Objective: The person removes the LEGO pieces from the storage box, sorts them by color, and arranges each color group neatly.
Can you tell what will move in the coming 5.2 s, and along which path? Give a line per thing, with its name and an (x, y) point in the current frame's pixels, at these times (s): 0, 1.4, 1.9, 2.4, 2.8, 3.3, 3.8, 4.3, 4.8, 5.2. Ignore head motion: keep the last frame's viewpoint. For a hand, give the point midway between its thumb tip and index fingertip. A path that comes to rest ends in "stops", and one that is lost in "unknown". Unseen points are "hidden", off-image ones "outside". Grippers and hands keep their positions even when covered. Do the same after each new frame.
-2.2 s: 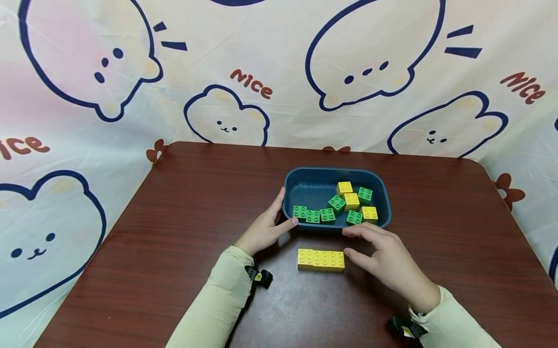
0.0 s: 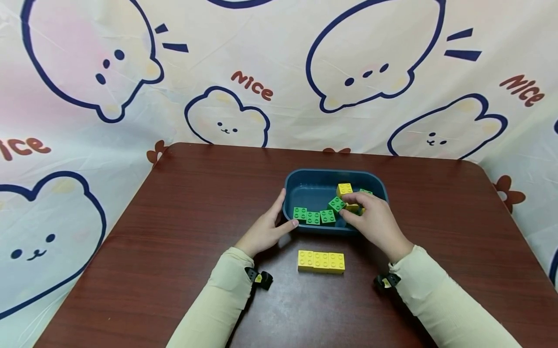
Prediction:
yellow square LEGO brick: (344, 189) (345, 189) (345, 189) (344, 189) (344, 188) (344, 188) (343, 191) (343, 200) (347, 212) (354, 224)
right hand: (335, 205) (335, 189) (337, 185) (335, 187) (336, 186) (337, 187) (337, 189) (338, 198) (342, 210) (348, 222)

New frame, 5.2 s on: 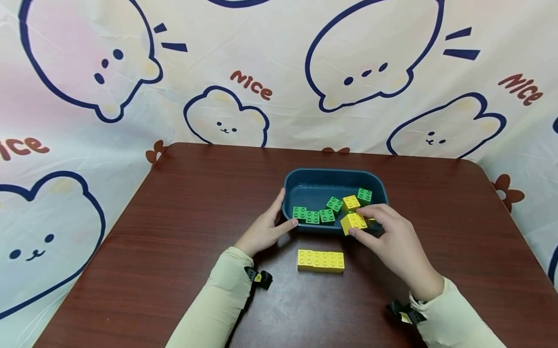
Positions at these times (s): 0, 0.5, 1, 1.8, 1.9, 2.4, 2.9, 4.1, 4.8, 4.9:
yellow square LEGO brick: (353, 223) (363, 238) (361, 252) (354, 262) stops
right hand: (348, 221) (357, 236) (354, 251) (343, 263) (342, 264) (341, 264) (345, 255) (349, 221) (345, 211) (345, 210)

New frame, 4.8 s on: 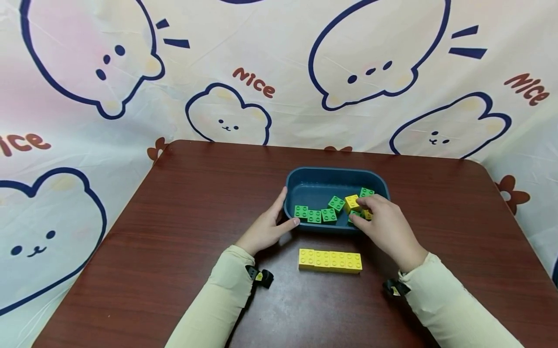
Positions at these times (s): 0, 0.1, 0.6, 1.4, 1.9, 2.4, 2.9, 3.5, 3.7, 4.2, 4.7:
yellow square LEGO brick: (352, 202) (352, 202) (353, 202) (353, 201) (355, 199) (358, 198) (360, 205) (367, 223) (369, 227) (372, 239) (374, 252)
right hand: (347, 210) (347, 210) (347, 207) (345, 202) (349, 195) (352, 194) (357, 202) (365, 221) (367, 227) (371, 239) (372, 250)

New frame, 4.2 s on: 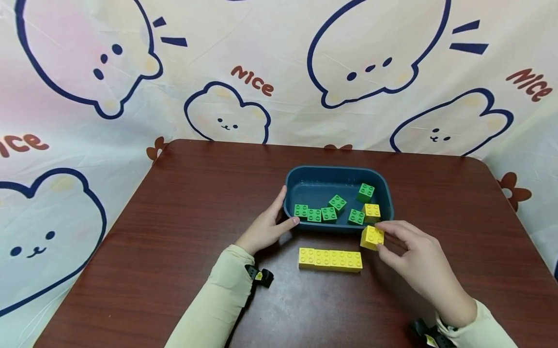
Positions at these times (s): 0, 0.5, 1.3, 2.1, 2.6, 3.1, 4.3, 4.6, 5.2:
yellow square LEGO brick: (372, 238) (374, 251) (370, 261) stops
right hand: (371, 238) (372, 249) (365, 261) (367, 252) (368, 233) (366, 217) (358, 203) (357, 206) (354, 209)

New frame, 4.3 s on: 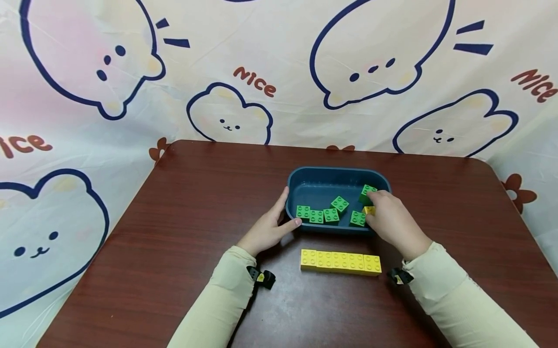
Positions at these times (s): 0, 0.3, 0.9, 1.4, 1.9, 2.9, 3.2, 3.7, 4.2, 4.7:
yellow square LEGO brick: (370, 211) (368, 212) (365, 212) (363, 210) (361, 209) (364, 209) (368, 210) (375, 217) (382, 227) (390, 239)
right hand: (361, 204) (359, 208) (356, 210) (355, 209) (355, 209) (362, 207) (366, 207) (373, 214) (380, 223) (387, 237)

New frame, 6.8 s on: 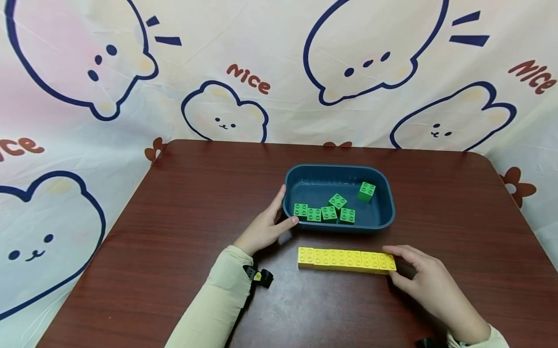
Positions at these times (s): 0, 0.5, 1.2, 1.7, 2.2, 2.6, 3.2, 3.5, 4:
right hand: (380, 260) (379, 261) (379, 256) (374, 252) (356, 239) (345, 231) (330, 222) (323, 220) (309, 213)

